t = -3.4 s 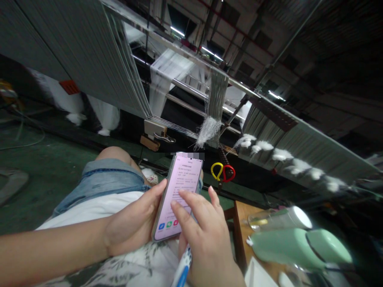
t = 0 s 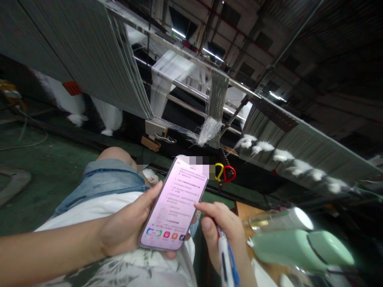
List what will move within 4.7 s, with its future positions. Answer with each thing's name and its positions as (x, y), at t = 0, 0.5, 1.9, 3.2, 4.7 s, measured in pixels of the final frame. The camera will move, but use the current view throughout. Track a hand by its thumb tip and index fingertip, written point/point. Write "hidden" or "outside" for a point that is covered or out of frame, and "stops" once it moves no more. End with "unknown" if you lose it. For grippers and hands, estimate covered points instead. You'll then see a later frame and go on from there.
white and blue pen: (227, 258) (226, 258) (236, 259) (246, 260) (243, 258)
right hand: (201, 221)/(195, 208) (202, 223)/(196, 208) (210, 219)/(205, 201) (221, 221)/(215, 204) (219, 219)/(213, 203)

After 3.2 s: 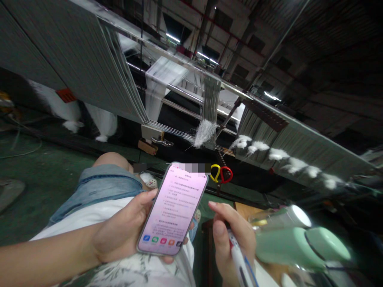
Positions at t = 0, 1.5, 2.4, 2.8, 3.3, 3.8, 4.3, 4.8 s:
white and blue pen: (241, 260) (238, 258) (239, 259) (231, 257) (211, 262) (208, 262) stops
right hand: (216, 222)/(210, 206) (214, 220)/(208, 204) (219, 217)/(213, 202) (216, 217)/(209, 204) (211, 224)/(190, 210) (207, 225)/(186, 212) (207, 224)/(186, 212) (206, 226)/(185, 215)

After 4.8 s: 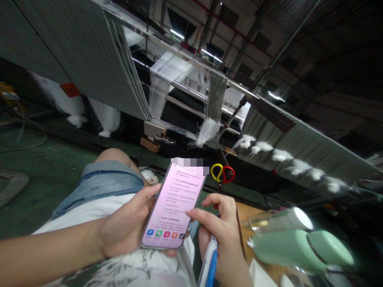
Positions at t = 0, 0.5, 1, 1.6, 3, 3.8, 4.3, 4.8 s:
white and blue pen: (209, 261) (210, 262) (223, 262) (172, 263) hidden (217, 260) (219, 259) (220, 259)
left hand: (164, 186)/(191, 201) (165, 186)/(191, 200) (167, 186)/(194, 194) (171, 188)/(194, 187) (167, 185)/(195, 203) stops
right hand: (209, 226)/(188, 214) (209, 225)/(188, 214) (214, 222)/(197, 210) (183, 222)/(177, 191) unknown

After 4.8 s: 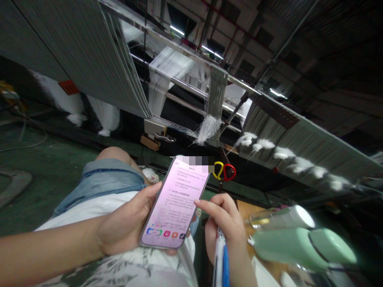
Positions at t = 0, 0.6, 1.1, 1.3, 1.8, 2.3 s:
white and blue pen: (221, 257) (224, 257) (250, 252) (253, 253) (254, 251) (251, 252)
right hand: (212, 221)/(195, 202) (213, 218)/(199, 198) (227, 206)/(232, 186) (227, 206)/(234, 187) (227, 206)/(233, 187) (224, 206)/(225, 191)

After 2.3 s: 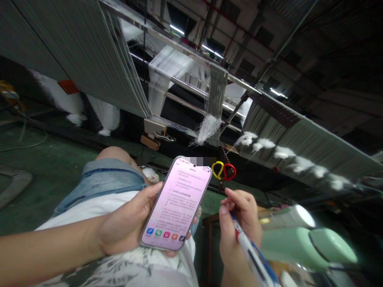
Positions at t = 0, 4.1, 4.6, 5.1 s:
white and blue pen: (251, 252) hidden hidden (221, 258)

